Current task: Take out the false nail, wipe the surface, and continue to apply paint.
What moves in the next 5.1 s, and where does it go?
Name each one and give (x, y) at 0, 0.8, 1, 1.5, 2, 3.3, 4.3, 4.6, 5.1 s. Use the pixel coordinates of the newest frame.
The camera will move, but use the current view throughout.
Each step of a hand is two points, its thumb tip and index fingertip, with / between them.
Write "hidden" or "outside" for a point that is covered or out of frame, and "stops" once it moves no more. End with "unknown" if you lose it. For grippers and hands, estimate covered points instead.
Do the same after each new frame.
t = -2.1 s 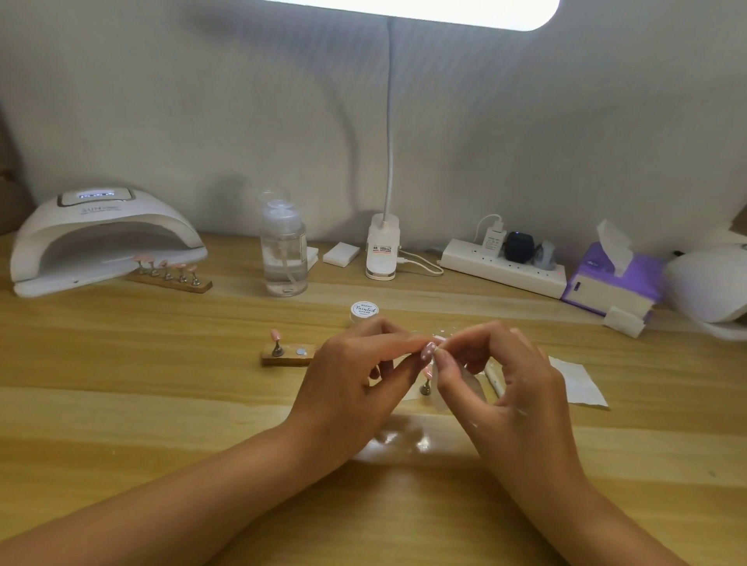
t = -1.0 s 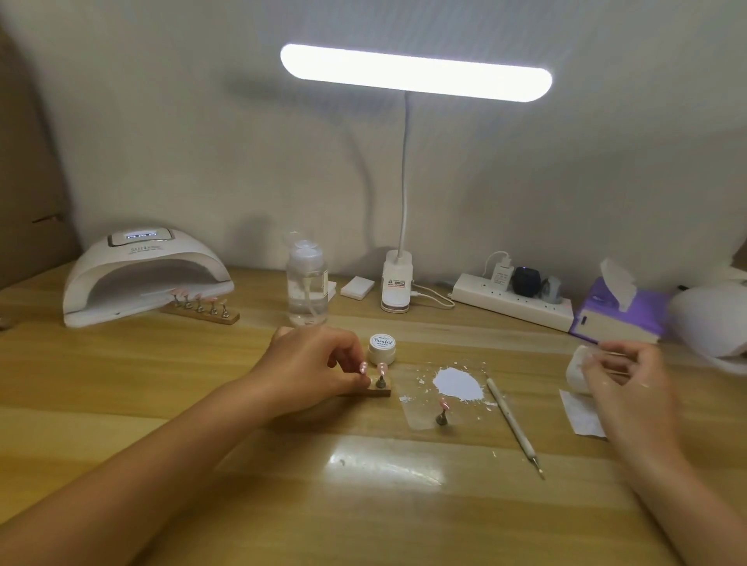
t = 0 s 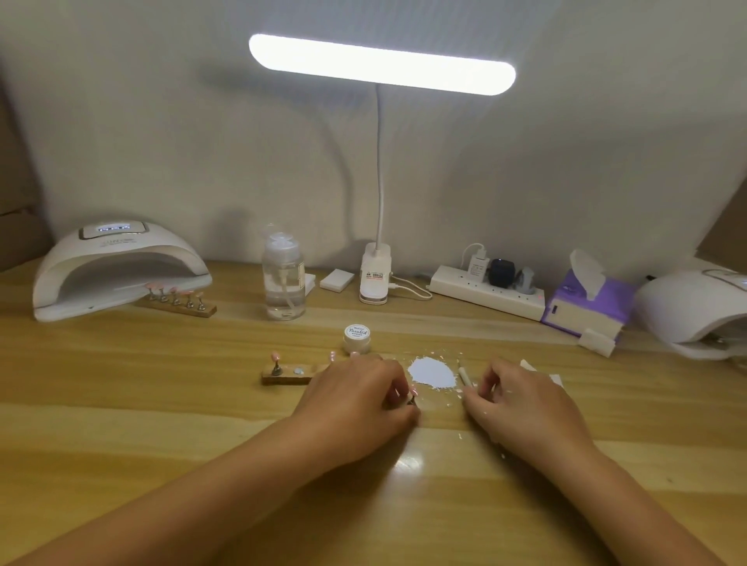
white dotting tool: (469, 383) (512, 348) (496, 358) (488, 365) (516, 369) (488, 385) (492, 377) (490, 381) (483, 382)
left hand: (423, 403)/(414, 389) (424, 399)/(423, 397) (426, 400)/(425, 400) (427, 403)/(427, 403) (427, 399)/(428, 400) stops
right hand: (463, 382)/(482, 395) (493, 334)/(480, 351) (468, 344)/(477, 366) (457, 360)/(467, 376) (462, 341)/(471, 354) (444, 377)/(460, 388) (461, 369)/(473, 376) (455, 373)/(468, 384) (449, 369)/(464, 382)

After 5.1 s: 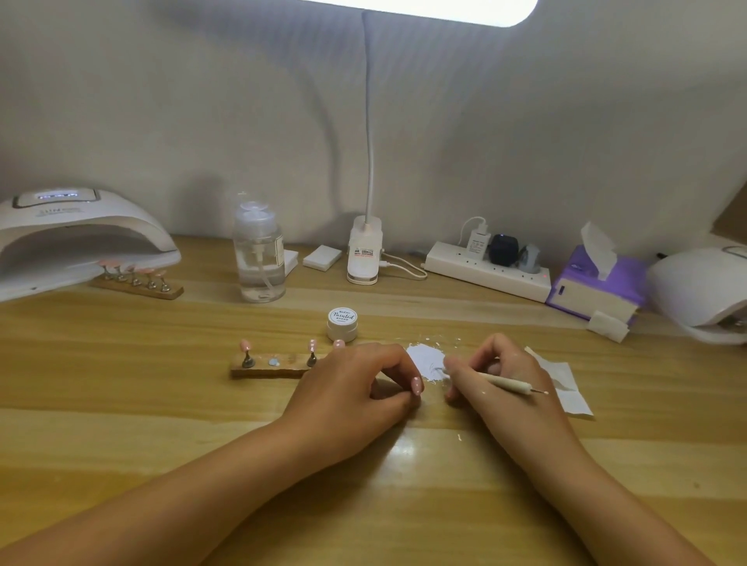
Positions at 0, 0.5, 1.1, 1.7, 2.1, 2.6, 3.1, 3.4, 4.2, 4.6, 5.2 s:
white dotting tool: (493, 380) (512, 385) (505, 388) (511, 388) (513, 386) (505, 388) (531, 384) (611, 343) (594, 355) (589, 356) (493, 393)
white wipe: (553, 370) (553, 370) (553, 370) (553, 370) (553, 370) (553, 370) (553, 370) (553, 370) (580, 368) (594, 366) (434, 399)
pink false nail on metal stand: (417, 387) (415, 388) (416, 389) (417, 390) (416, 389) (416, 389) (416, 390) (418, 387) (412, 373) (413, 372) (413, 364)
left hand: (421, 389)/(421, 392) (419, 393)/(419, 395) (418, 391)/(418, 390) (419, 392)/(418, 393) (419, 395)/(419, 392) (418, 396)/(419, 396) (417, 394)/(417, 395) (414, 393)/(420, 393) (411, 375)/(417, 375) (412, 374)/(415, 376) (416, 367)/(424, 356)
right hand: (447, 359)/(464, 374) (443, 363)/(465, 378) (439, 375)/(462, 391) (446, 374)/(468, 393) (446, 374)/(470, 398) (444, 386)/(458, 397) (463, 350)/(481, 369) (552, 308)/(556, 332) (576, 334)/(576, 333) (567, 321)/(575, 331) (435, 366)/(436, 368)

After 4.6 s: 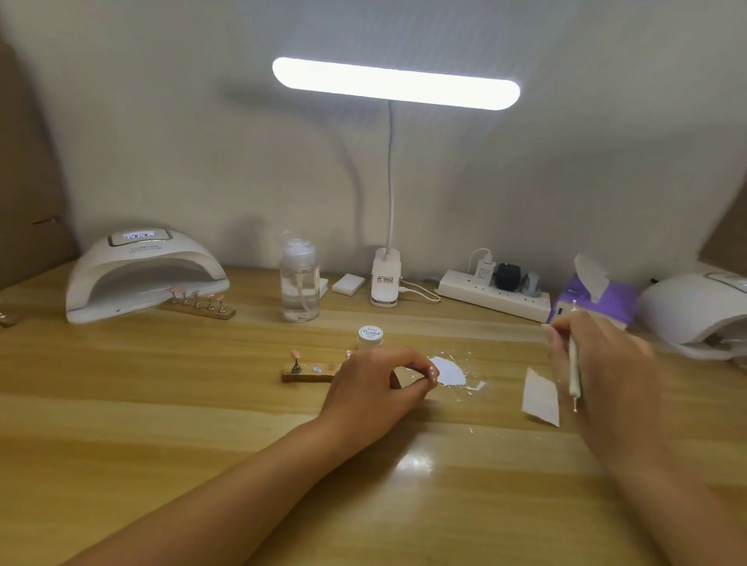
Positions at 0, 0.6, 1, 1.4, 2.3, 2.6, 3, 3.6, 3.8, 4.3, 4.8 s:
white dotting tool: (574, 362) (496, 389) (489, 393) (488, 397) (501, 391) (522, 382) (542, 375) (541, 374) (509, 363) (498, 340) (484, 346)
white wipe: (560, 357) (450, 378) (455, 377) (458, 380) (483, 382) (507, 384) hidden hidden hidden hidden hidden
pink false nail on metal stand: (432, 376) (432, 369) (435, 372) (432, 376) (436, 378) (431, 365) (326, 333) (320, 361) stops
pink false nail on metal stand: (295, 362) (295, 362) (295, 362) (295, 362) (295, 362) (295, 362) (295, 362) (296, 360) (295, 361) (293, 360) (337, 307)
left hand: (431, 378)/(434, 379) (434, 372)/(441, 364) (437, 376)/(443, 366) (434, 377)/(443, 365) (436, 377)/(445, 371) (431, 365)/(435, 363) (337, 343)/(328, 335) (312, 381)/(306, 354) (300, 373)/(297, 360) (301, 372)/(295, 363) (346, 317)/(339, 313)
right hand: (556, 334)/(562, 342) (450, 369)/(451, 370) (441, 373)/(449, 373) (440, 377)/(445, 375) (460, 375)/(466, 380) (492, 371)/(497, 372) (501, 372)/(523, 362) (506, 330)/(509, 340) (466, 357)/(465, 349) (476, 345)/(461, 349) (456, 362)/(487, 334)

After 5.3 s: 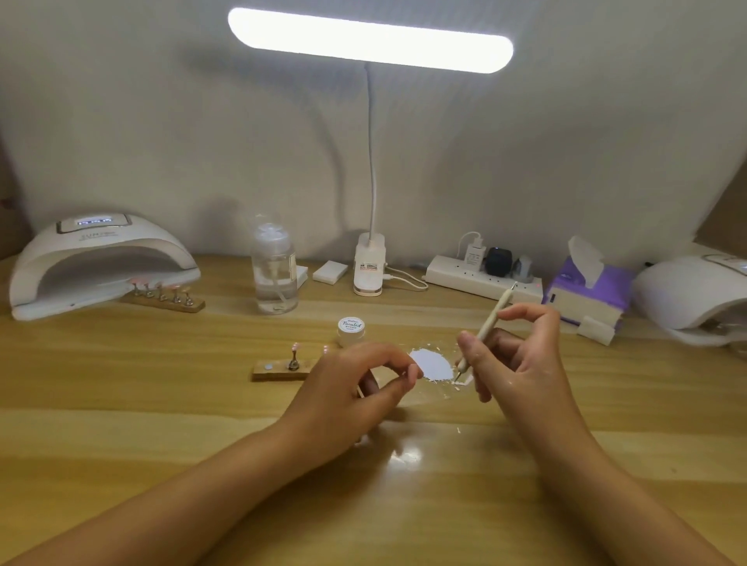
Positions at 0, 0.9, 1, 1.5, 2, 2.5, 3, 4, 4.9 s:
white dotting tool: (484, 333) (487, 329) (506, 345) (491, 366) (497, 356) (489, 382) (483, 383) stops
pink false nail on metal stand: (417, 375) (409, 389) stops
left hand: (415, 380)/(420, 378) (405, 396)/(410, 397) stops
right hand: (459, 337)/(497, 318) (473, 327)/(472, 326) (479, 320)/(494, 338) (462, 355)/(476, 365) (469, 323)/(471, 327) (440, 373)/(461, 386) (434, 377)/(451, 385) (434, 378)/(456, 389) (436, 382)/(455, 392)

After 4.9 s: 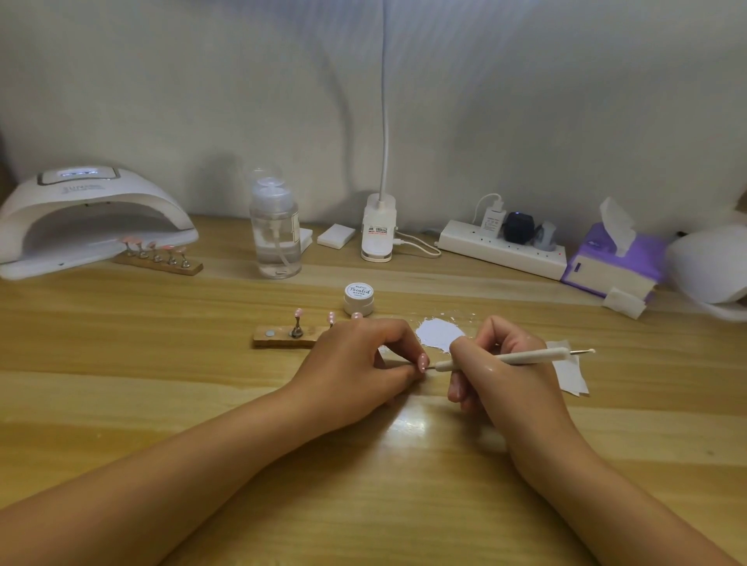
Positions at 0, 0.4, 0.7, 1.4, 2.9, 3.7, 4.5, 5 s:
white dotting tool: (507, 359) (561, 344) (523, 316) (532, 308) (515, 361) stops
right hand: (453, 353)/(475, 365) (495, 288)/(514, 306) (543, 293)/(519, 274) (540, 276)/(574, 275) (448, 349)/(467, 360) (439, 342)/(460, 357) (444, 353)/(467, 364) (445, 351)/(467, 364)

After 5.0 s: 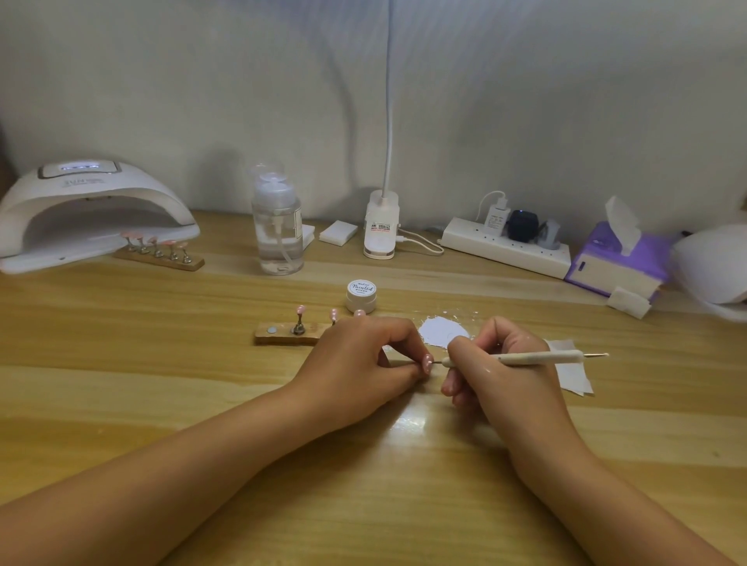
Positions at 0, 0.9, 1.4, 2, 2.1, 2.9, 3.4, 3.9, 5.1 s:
white dotting tool: (518, 358) (556, 355) (591, 332) (524, 357) (524, 357) (524, 358) (552, 354) (527, 356) (520, 358)
right hand: (449, 350)/(472, 363) (482, 332)/(508, 349) (507, 282)/(529, 306) (453, 353)/(481, 365) (454, 353)/(480, 365) (453, 351)/(475, 362) (479, 341)/(503, 357) (457, 350)/(470, 365) (449, 349)/(472, 364)

